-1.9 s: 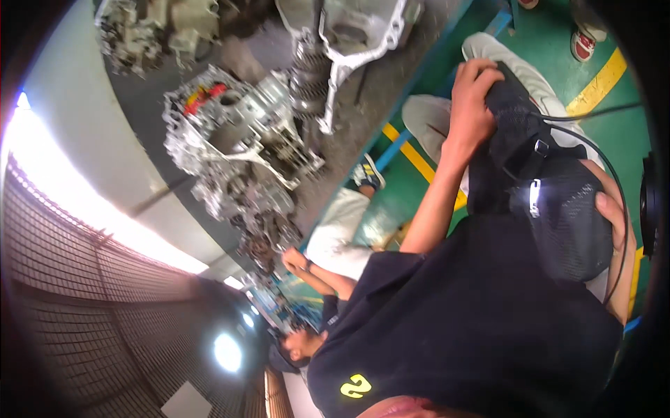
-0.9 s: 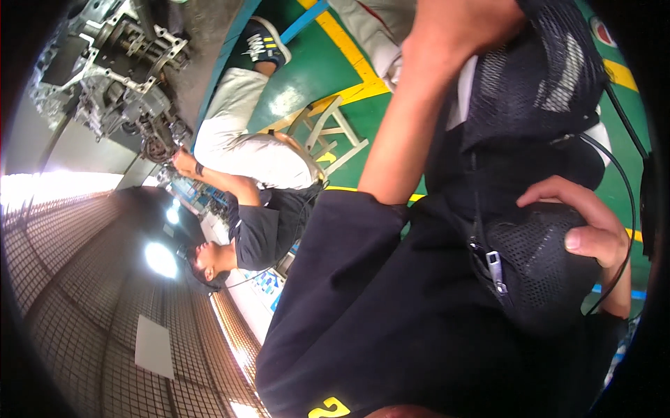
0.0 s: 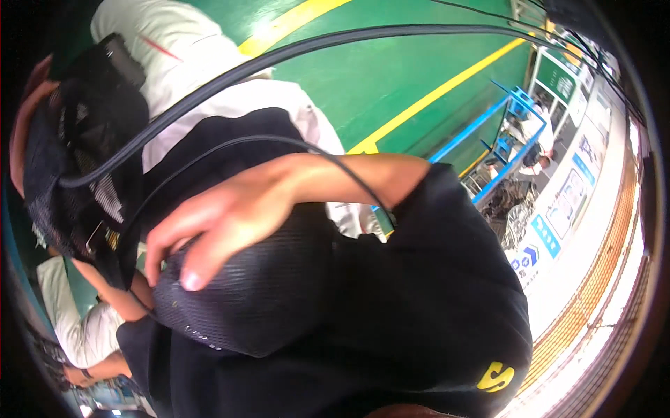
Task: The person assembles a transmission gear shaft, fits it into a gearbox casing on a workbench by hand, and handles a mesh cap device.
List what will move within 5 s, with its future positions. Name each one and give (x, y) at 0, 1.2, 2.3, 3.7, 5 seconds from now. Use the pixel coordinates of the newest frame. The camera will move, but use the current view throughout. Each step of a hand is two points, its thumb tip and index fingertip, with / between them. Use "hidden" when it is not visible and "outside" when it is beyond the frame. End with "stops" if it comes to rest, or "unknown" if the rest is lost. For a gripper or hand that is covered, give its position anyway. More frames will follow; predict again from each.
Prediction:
black mesh cap with mounted device: (84, 157) (106, 159) (122, 165) (113, 130) (107, 94)
left hand: (51, 101)/(49, 77) (88, 89)/(78, 87) (81, 126)/(65, 115) (88, 96)/(74, 82) (86, 65)/(78, 40)
right hand: (192, 287)/(160, 276) (263, 224)/(212, 163) (299, 192)/(243, 208) (318, 126)/(256, 103) (315, 114)/(308, 116)

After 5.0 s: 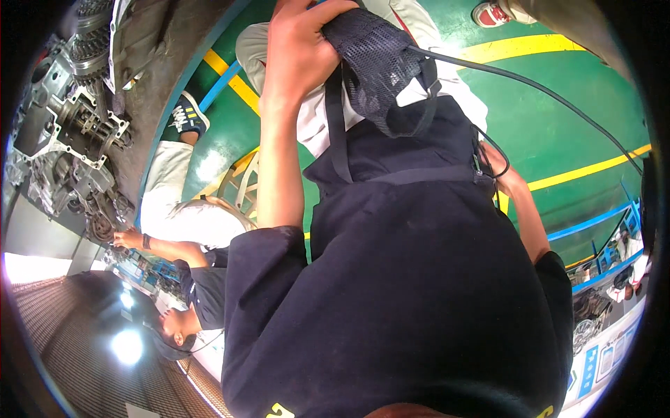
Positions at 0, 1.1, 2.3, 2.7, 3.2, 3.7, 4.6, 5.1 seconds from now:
black mesh cap with mounted device: (375, 61) (386, 50) (411, 50) (410, 36) (406, 29) (402, 20) (384, 15) outside
left hand: (360, 29)/(357, 5) (355, 16)/outside (402, 5)/outside outside outside (385, 0)/outside outside outside
right hand: (482, 146)/(473, 145) (508, 57)/(503, 51) (426, 58)/(419, 17) (414, 46)/(406, 6) (403, 27)/outside (412, 41)/outside (398, 44)/(389, 4) (389, 47)/(383, 8)

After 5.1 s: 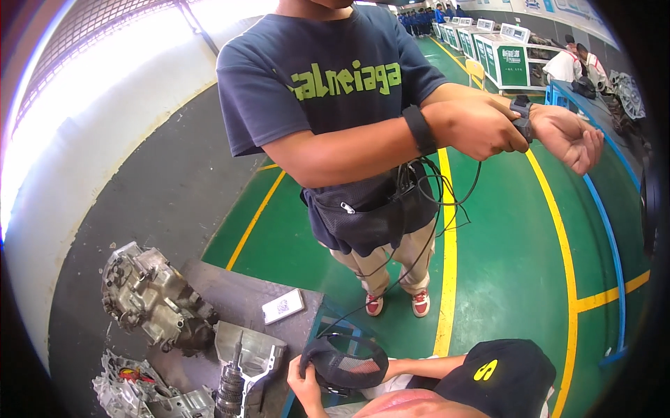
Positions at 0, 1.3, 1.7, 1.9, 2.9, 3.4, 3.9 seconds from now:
black mesh cap with mounted device: (341, 363) (341, 358) (342, 353) (346, 350) (349, 347) (342, 355) (337, 359)
left hand: (311, 365)/(307, 358) (311, 373)/(299, 363) (314, 374)/(304, 365) (314, 374)/(307, 365) (336, 378)/(311, 370) (351, 376)/(300, 373) (351, 368)/(295, 370)
right hand: (365, 382)/(346, 371) (361, 384)/(348, 381) (354, 382)/(343, 377) (355, 385)/(349, 380) (357, 363)/(353, 369) stops

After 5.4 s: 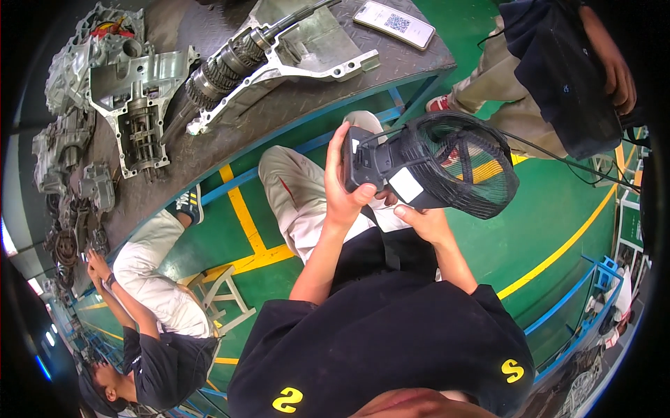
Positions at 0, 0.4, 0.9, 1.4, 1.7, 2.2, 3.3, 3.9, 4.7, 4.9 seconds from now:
black mesh cap with mounted device: (434, 165) (439, 160) (444, 166) (443, 164) (448, 171) (403, 126) (349, 106) (349, 112) (355, 116) (356, 117)
left hand: (375, 190)/(348, 123) (345, 185)/(341, 123) (351, 194)/(343, 121) (343, 205)/(333, 120) (354, 214)/(347, 121) (259, 203)/(271, 106) (208, 169)/(243, 107) (214, 164)/(254, 108) (226, 155)/(258, 113) (228, 151)/(266, 109)
right hand: (395, 207)/(391, 190) (390, 203)/(385, 193) (390, 196)/(388, 189) (388, 193)/(387, 187) (391, 196)/(393, 187) (379, 189)/(373, 175) (369, 190)/(364, 177) stops

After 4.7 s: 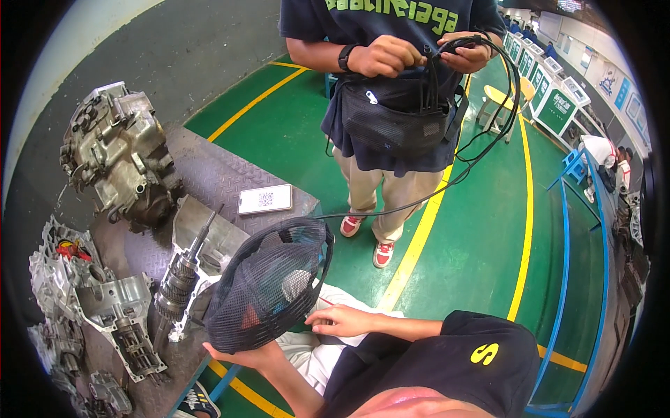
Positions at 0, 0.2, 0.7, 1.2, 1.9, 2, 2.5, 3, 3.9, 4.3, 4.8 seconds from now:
black mesh cap with mounted device: (269, 286) (270, 286) (273, 288) (274, 285) (287, 289) (293, 290) (317, 309) (323, 302) (350, 258) (367, 271) (366, 230)
left hand: (203, 345)/(210, 312) (204, 342)/(214, 308) (209, 338)/(210, 307) (207, 338)/(211, 307) (208, 345)/(225, 307) (215, 347)/(229, 308) (247, 357)/(259, 329) (250, 349)/(269, 318) (296, 306)/(270, 242) (328, 317)/(287, 245) (310, 299)/(267, 241)
right hand: (316, 329)/(308, 322) (315, 329)/(308, 323) (316, 330)/(308, 324) (317, 330)/(310, 324) (321, 330)/(312, 322) (323, 328)/(316, 320) (322, 297)/(321, 293) (330, 318)/(322, 303) (396, 275)/(362, 240) (372, 261)/(359, 242) (353, 229)/(343, 212)

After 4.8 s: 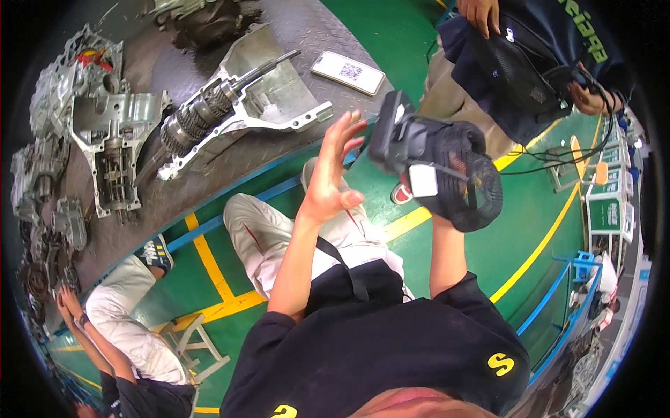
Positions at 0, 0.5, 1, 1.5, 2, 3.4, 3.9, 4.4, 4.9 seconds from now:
black mesh cap with mounted device: (440, 167) (429, 80) (425, 62) (429, 63) (429, 62) (430, 67) (425, 71) (410, 68) (410, 70)
left hand: (367, 205)/(346, 112) (252, 274)/(235, 238) (248, 279)/(234, 244) (252, 274)/(238, 241) (255, 274)/(241, 242) (263, 270)/(248, 238) (260, 269)/(247, 240) unknown
right hand: (430, 157)/(427, 135) (426, 56)/(405, 53) (418, 45)/(398, 40) (417, 45)/(399, 39) (417, 44)/(396, 43) (422, 51)/(406, 50) (408, 56)/(402, 51) (399, 56)/(390, 53) (403, 59)/(393, 55)

